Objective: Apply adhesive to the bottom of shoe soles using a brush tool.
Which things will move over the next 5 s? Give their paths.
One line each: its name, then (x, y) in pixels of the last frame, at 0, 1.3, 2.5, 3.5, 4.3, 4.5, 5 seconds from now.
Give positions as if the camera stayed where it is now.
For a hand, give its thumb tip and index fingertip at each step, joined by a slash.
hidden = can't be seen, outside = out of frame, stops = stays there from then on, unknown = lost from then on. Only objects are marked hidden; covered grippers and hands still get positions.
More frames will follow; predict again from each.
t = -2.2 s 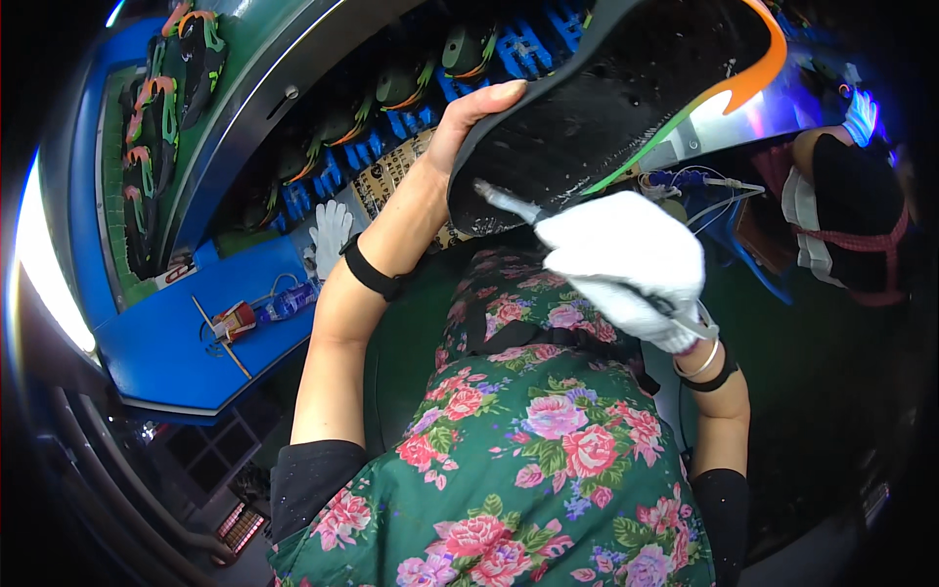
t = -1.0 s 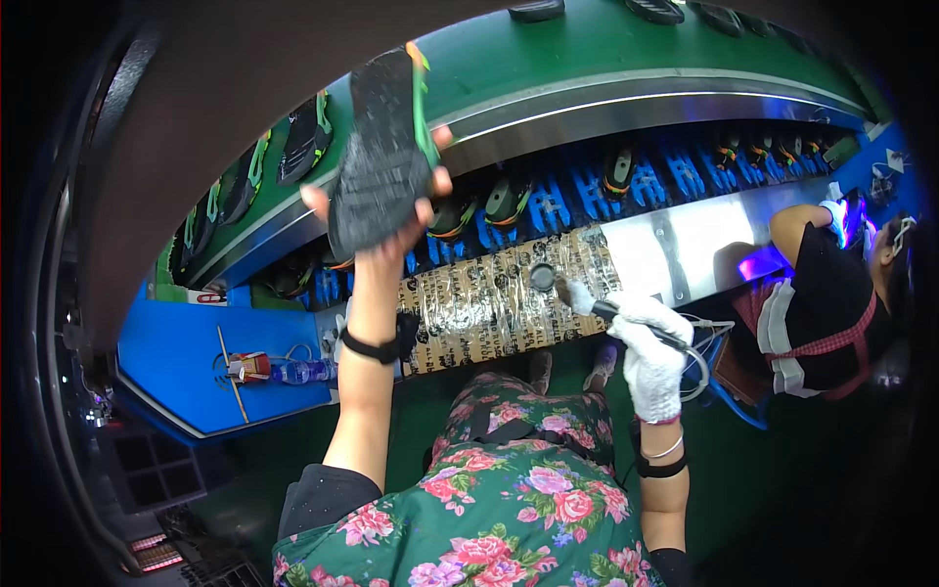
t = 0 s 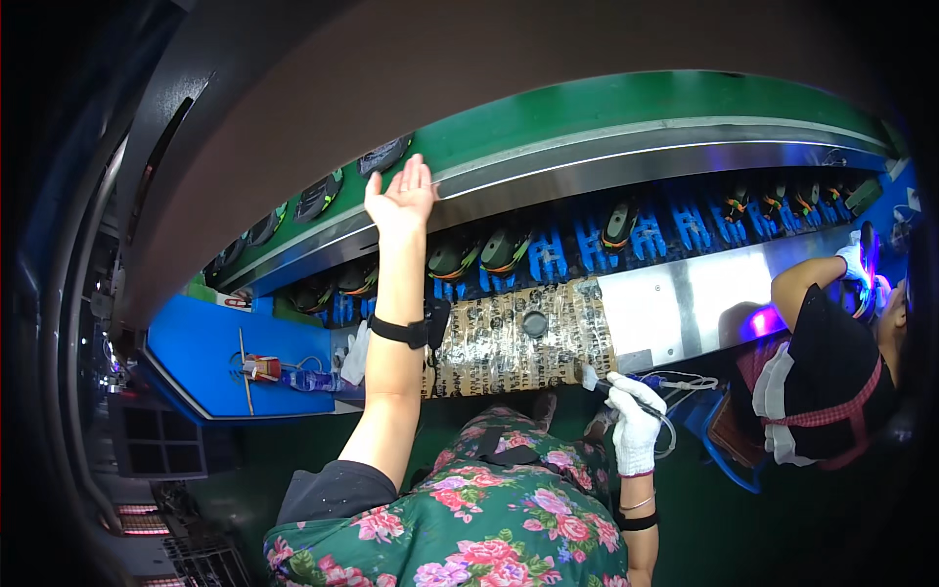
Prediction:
black shoe sole with orange and green trim: hidden (419, 306) (518, 376) (522, 345) (515, 336) (511, 339) (511, 324)
glue brush with black handle and feed tube: (613, 389) (609, 371) (571, 326) (514, 354) (520, 359) (513, 379) (511, 393)
left hand: (375, 168)/(404, 167) (345, 230)/(367, 224) (482, 329)/(559, 335) (477, 328)/(534, 325) (464, 313)/(537, 326) (454, 302)/(543, 324) (453, 292)/(540, 323)
right hand: (615, 395)/(619, 381) (602, 388)/(610, 372) (556, 371)/(547, 336) (526, 399)/(522, 371) (515, 401)/(507, 381) (518, 411)/(512, 397) (508, 424)/(497, 408)

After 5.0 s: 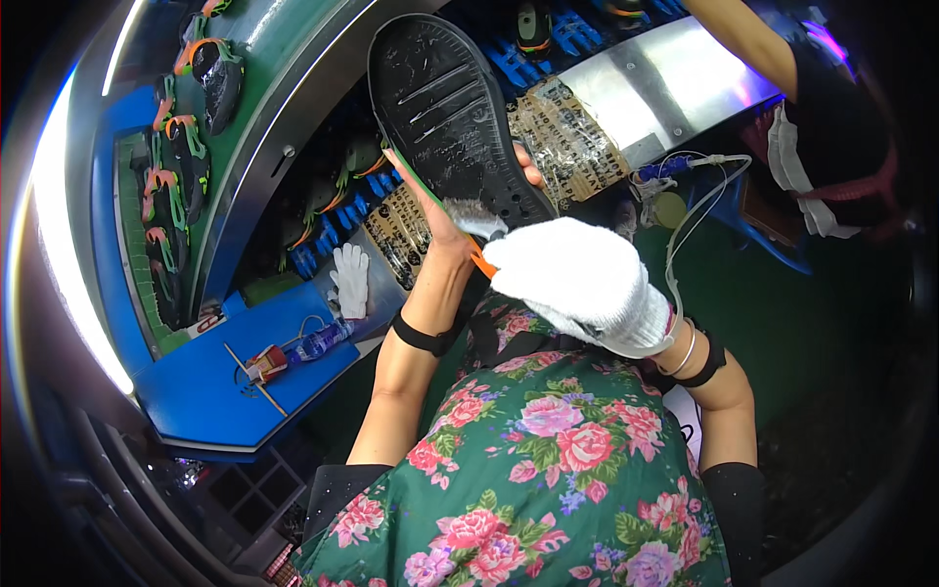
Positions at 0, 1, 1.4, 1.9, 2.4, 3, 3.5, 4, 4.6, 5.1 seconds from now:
black shoe sole with orange and green trim: (452, 139) (430, 127) (426, 118) (436, 113) (448, 113) (456, 92) (502, 88) (491, 74) (487, 64) (471, 63)
glue brush with black handle and feed tube: (511, 242) (519, 257) (529, 249) (516, 256) (551, 241) (551, 245) (553, 251) (563, 252) (564, 244) (556, 233)
left hand: (381, 163)/(505, 143) (346, 149)/(483, 110) (347, 136)/(483, 107) (339, 131)/(488, 88) (342, 127)/(500, 79) (365, 128)/(522, 116) (323, 83)/(516, 84) (348, 61)/(545, 86) (378, 47)/(546, 60) (369, 47)/(526, 53)
right hand: (527, 285)/(502, 271) (543, 288)/(532, 275) (549, 287)/(542, 278) (536, 305)/(513, 294) (569, 272)/(566, 262) (574, 299)/(559, 281) (577, 310)/(563, 295) (586, 311)/(573, 296) (574, 298)/(571, 288) (575, 272)/(576, 258)

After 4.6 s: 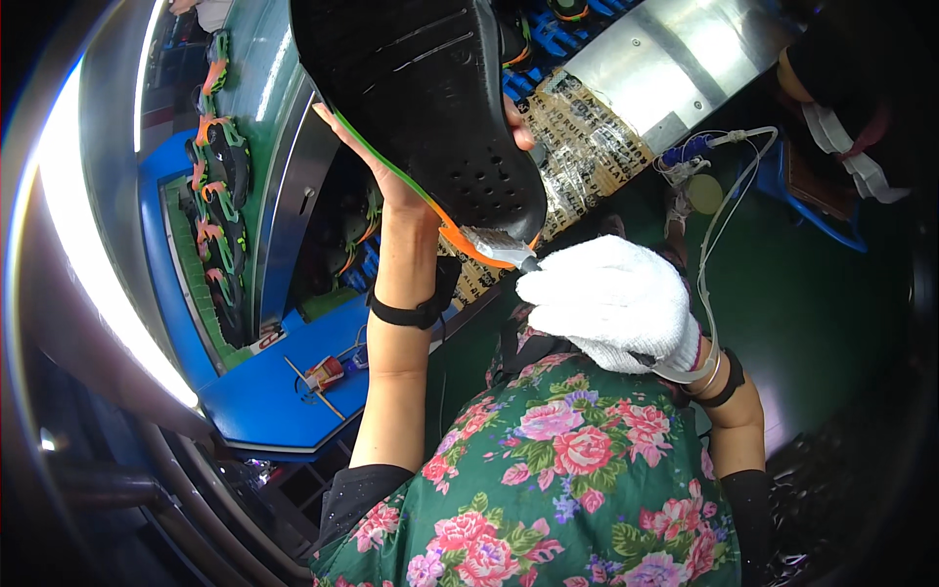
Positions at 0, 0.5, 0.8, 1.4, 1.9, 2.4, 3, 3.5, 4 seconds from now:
black shoe sole with orange and green trim: (423, 106) (420, 102) (423, 112) (482, 154) (516, 146) (519, 169) (529, 173) (509, 165) (519, 162)
glue brush with black handle and feed tube: (534, 267) (524, 257) (544, 230) (512, 293) (508, 259) (520, 298) (542, 202) (497, 198) (468, 184)
left hand: (324, 121)/(482, 82) (326, 114)/(474, 74) (331, 124)/(463, 71) (361, 119)/(506, 93) (415, 112)/(540, 125) (454, 118)/(543, 136) (512, 185)/(552, 174) (446, 200)/(542, 151) (477, 191)/(548, 159)
right hand: (551, 319)/(539, 313) (550, 292)/(542, 282) (564, 259)/(556, 246) (544, 317)/(521, 311) (541, 301)/(515, 295) (540, 296)/(534, 294) (564, 222)/(544, 209) (540, 253)/(497, 236) (532, 261)/(487, 206)

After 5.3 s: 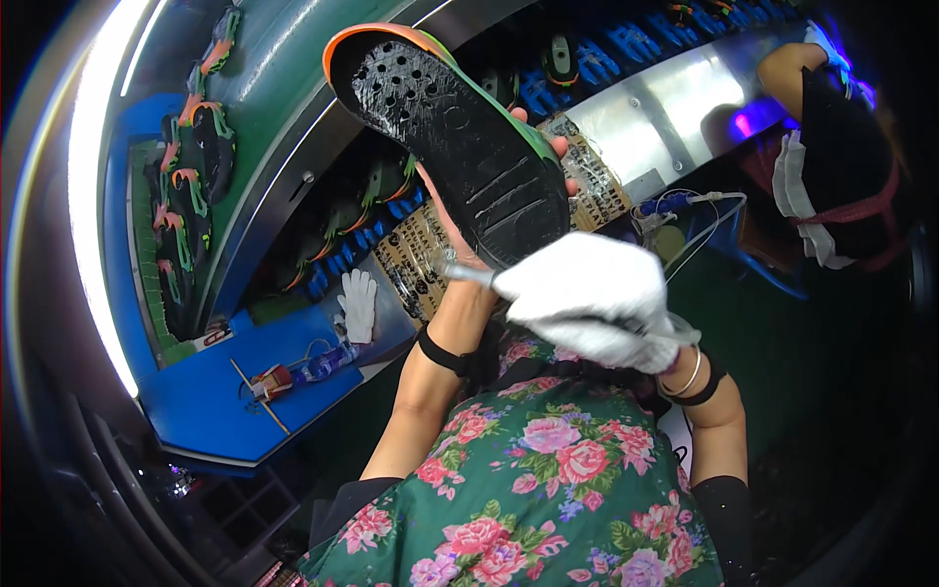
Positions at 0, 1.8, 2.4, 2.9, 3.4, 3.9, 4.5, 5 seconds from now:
black shoe sole with orange and green trim: (458, 144) (544, 154) (524, 197) (400, 179) (300, 191) (236, 119) stops
glue brush with black handle and feed tube: (506, 283) (515, 290) (570, 185) (610, 272) (614, 245) (581, 253) (604, 241) (627, 226)
left hand: (410, 158)/(522, 112) (455, 148)/(507, 143) (473, 185)/(535, 179) (363, 200)/(424, 166) (264, 234)/(318, 163) (226, 161)/(257, 108) outside (303, 55)/(295, 66)
right hand: (537, 303)/(518, 292) (545, 325)/(527, 313) (576, 238)/(551, 227) (634, 282)/(651, 263) (630, 251)/(626, 233) (592, 255)/(585, 237) (616, 243)/(612, 227) (636, 228)/(633, 212)

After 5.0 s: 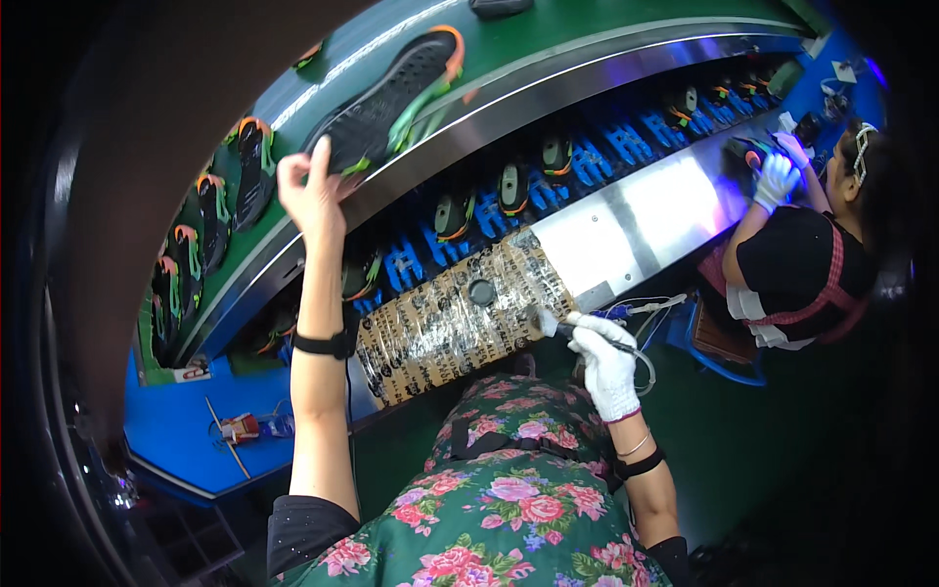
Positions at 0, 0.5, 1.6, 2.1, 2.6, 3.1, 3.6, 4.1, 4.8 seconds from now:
black shoe sole with orange and green trim: (384, 106) (421, 367) (462, 350) (462, 331) (457, 320) (449, 318) (427, 304) (416, 288) (412, 276)
glue brush with black handle and feed tube: (575, 332) (502, 335) (464, 277) (450, 326) (448, 367) (461, 343) (447, 383) (460, 366) (462, 374)
left hand: (323, 146)/(315, 153) (391, 274)/(398, 273) (399, 329)/(486, 301) (399, 333)/(480, 306) (405, 328)/(475, 306) (386, 309)/(469, 293) (370, 297)/(473, 298) (349, 285)/(455, 275) (338, 270)/(450, 255)
right hand: (583, 333)/(582, 319) (520, 350)/(520, 327) (475, 336)/(444, 311) (472, 391)/(451, 363) (471, 392)/(448, 371) (474, 383)/(451, 370) (462, 411)/(445, 396) (477, 400)/(462, 391) (480, 401)/(473, 393)

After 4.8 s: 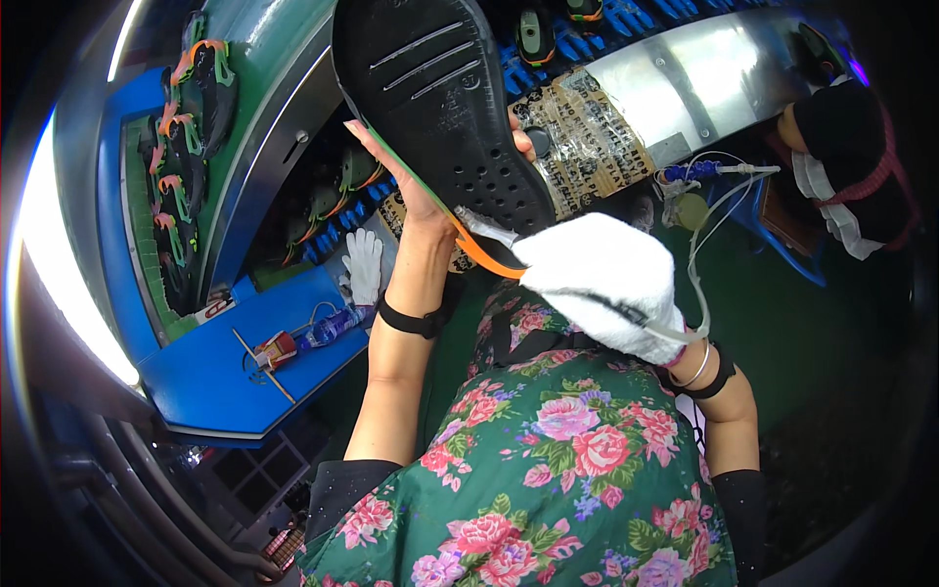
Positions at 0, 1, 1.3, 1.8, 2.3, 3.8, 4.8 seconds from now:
black shoe sole with orange and green trim: (437, 120) (435, 104) (441, 107) (425, 101) (472, 139) (513, 173) (553, 168)
glue brush with black handle and feed tube: (525, 247) (501, 258) (506, 250) (519, 267) (522, 252) (576, 243) (549, 150)
left hand: (336, 138)/(486, 88) (316, 124)/(472, 53) (323, 125)/(473, 56) (329, 114)/(479, 64) (325, 126)/(459, 58) (448, 177)/(499, 162) (497, 179)/(576, 165)
right hand: (552, 282)/(543, 272) (533, 315)/(505, 290) (533, 304)/(507, 285) (552, 296)/(545, 277) (545, 308)/(522, 296) (566, 264)/(557, 245) (584, 222)/(557, 183)

